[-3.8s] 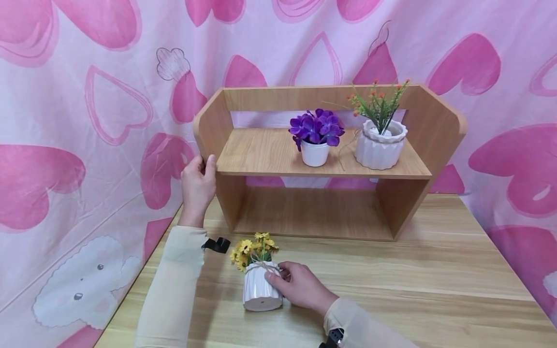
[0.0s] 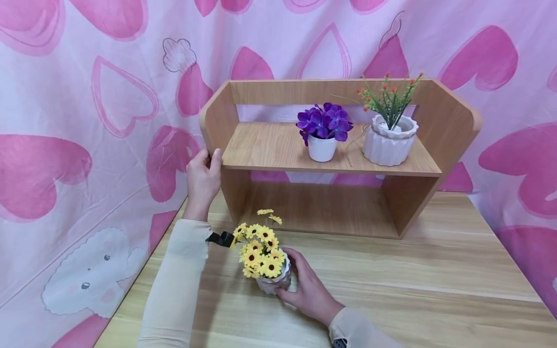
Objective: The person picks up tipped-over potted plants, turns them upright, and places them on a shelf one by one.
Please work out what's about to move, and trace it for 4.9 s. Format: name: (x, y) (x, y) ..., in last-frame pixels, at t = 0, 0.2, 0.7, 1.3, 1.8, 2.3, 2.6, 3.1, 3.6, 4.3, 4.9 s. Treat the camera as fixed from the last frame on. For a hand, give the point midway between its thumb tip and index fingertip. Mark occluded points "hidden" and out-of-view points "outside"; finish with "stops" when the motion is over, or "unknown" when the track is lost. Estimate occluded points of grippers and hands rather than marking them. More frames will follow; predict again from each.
white pot with yellow flowers: (270, 263) (269, 263) (271, 263) (270, 263) (270, 264) (273, 261) (279, 255) (282, 246) (280, 227) (271, 195) (264, 159)
right hand: (280, 272) (280, 272) (275, 270) (273, 270) (273, 271) (277, 270) (281, 263) (284, 253) (286, 235) (277, 201) (270, 164)

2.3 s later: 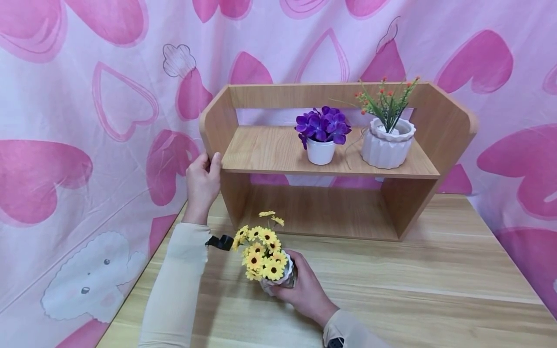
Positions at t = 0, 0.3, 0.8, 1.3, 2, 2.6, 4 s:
white pot with yellow flowers: (273, 264) (279, 258) (281, 249) (279, 230) (270, 198) (263, 162) (262, 132)
right hand: (277, 273) (281, 266) (284, 256) (285, 238) (276, 204) (269, 167) (267, 136)

